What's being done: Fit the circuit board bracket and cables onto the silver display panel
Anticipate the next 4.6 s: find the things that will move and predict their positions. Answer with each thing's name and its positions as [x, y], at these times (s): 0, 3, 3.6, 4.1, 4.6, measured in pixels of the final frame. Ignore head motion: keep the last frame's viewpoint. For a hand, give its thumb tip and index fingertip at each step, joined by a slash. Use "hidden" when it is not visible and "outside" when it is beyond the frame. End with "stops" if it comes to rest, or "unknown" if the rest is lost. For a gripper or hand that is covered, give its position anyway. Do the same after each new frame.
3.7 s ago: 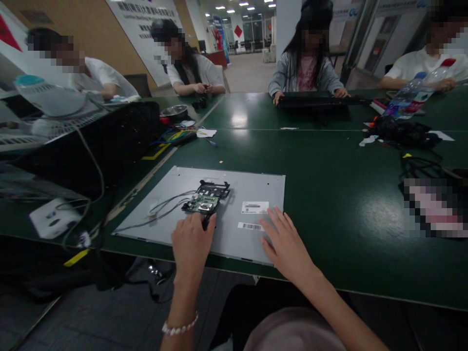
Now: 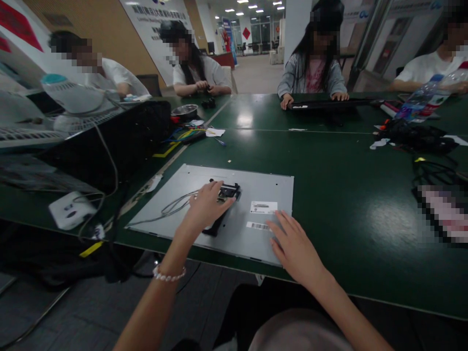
silver display panel: [223, 212] [258, 216] [270, 215] [281, 216] [294, 219]
circuit board in black bracket with grey cables: [224, 198] [257, 201] stops
right hand: [274, 240]/[267, 224] [361, 216]/[342, 197] [366, 220]/[357, 217] [371, 222]/[364, 213] [388, 223]/[381, 215]

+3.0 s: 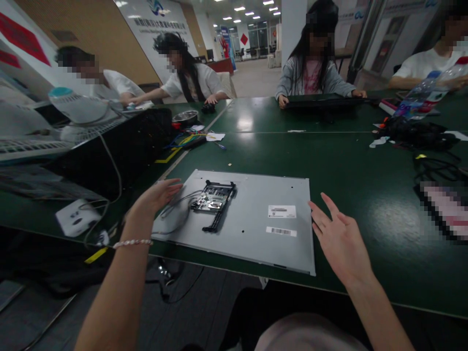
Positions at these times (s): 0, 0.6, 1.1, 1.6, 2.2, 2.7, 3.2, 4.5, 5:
silver display panel: [241, 216] [256, 216] [266, 217] [279, 219] [299, 220] [308, 222] [315, 222] [319, 224] [319, 224]
circuit board in black bracket with grey cables: [214, 201] [214, 201] [214, 201] [214, 201] [214, 201] [214, 201] [214, 201] [277, 212] [301, 220]
right hand: [336, 214]/[322, 195] [341, 218]/[334, 215] [346, 219]/[342, 210] [363, 220]/[359, 212] [380, 218]/[386, 207] unknown

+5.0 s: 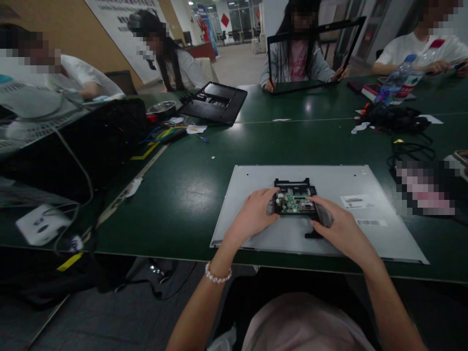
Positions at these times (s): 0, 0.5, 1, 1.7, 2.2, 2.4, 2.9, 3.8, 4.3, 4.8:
circuit board in black bracket with grey cables: [295, 203] [309, 194] [306, 192] [275, 205] [275, 198] [276, 197] [270, 200] [277, 198] [280, 198] [273, 198]
left hand: [275, 214]/[280, 190] [287, 211]/[290, 187] [288, 211]/[290, 187] [171, 181]/[166, 174] [133, 181]/[129, 183] [131, 183]/[128, 183] [137, 183]/[132, 185] unknown
right hand: [315, 220]/[308, 200] [327, 214]/[321, 197] [324, 212]/[320, 200] [314, 217]/[310, 207] [312, 214]/[308, 204] stops

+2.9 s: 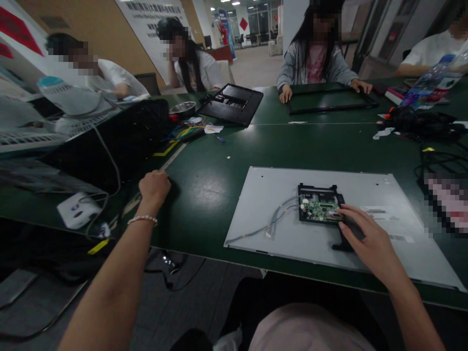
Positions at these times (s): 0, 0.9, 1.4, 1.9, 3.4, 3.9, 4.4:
circuit board in black bracket with grey cables: [320, 209] [322, 208] [323, 208] [320, 208] [329, 205] stops
small white tape piece: hidden hidden hidden [169, 177] [177, 173] [253, 154] [321, 185]
right hand: [343, 225]/[338, 213] [346, 224]/[341, 212] [348, 223]/[342, 212] [344, 224]/[339, 212] [358, 221]/[351, 208] [355, 223]/[349, 210] [360, 224]/[353, 210]

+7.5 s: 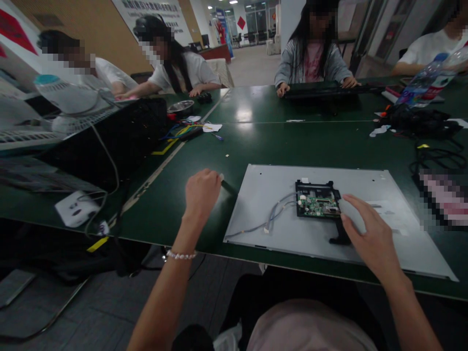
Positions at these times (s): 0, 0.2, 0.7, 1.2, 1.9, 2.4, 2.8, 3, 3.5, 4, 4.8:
silver display panel: [330, 215] [330, 215] [330, 215] [330, 215] [330, 215] [330, 215] [330, 215] [330, 215] [330, 215] [330, 215] [322, 207]
long white ribbon cable: [222, 177] [235, 185] [278, 209] [284, 208] [288, 209] [292, 206] [293, 201] [293, 201] [290, 201] [291, 201] [288, 197]
left hand: [219, 177]/[216, 183] [251, 194]/[250, 200] [285, 226]/[287, 227] [276, 218]/[280, 211] [285, 220]/[290, 209] [289, 214]/[289, 204] [289, 211]/[293, 203] [288, 210]/[293, 202] [287, 205]/[288, 195] [289, 208]/[285, 192] [283, 203]/[273, 182]
right hand: [345, 217]/[341, 198] [327, 217]/[319, 199] [301, 232]/[285, 218] [302, 221]/[291, 218] [301, 222]/[292, 220] [298, 226]/[292, 218] [301, 223]/[293, 209] [302, 222]/[292, 210] [301, 223]/[289, 209] [308, 233]/[294, 215] unknown

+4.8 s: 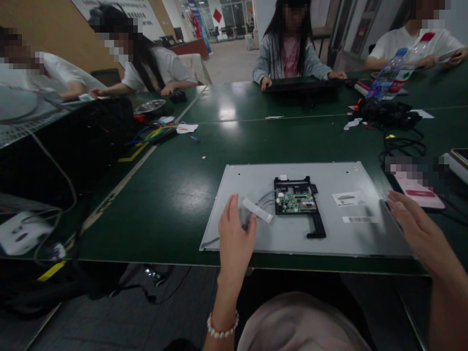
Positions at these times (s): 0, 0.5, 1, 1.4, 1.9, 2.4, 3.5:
silver display panel: [300, 208] [297, 206] [282, 206] [269, 205] [263, 205] [257, 204] [239, 200]
long white ribbon cable: [257, 210] [257, 210] [244, 210] [237, 216] [239, 224] hidden hidden
left hand: [252, 216]/[239, 195] [240, 216]/[228, 199] [237, 217]/[226, 201] [241, 220]/[234, 206] [244, 220]/[236, 207] [241, 221]/[227, 206] [230, 219]/[209, 209]

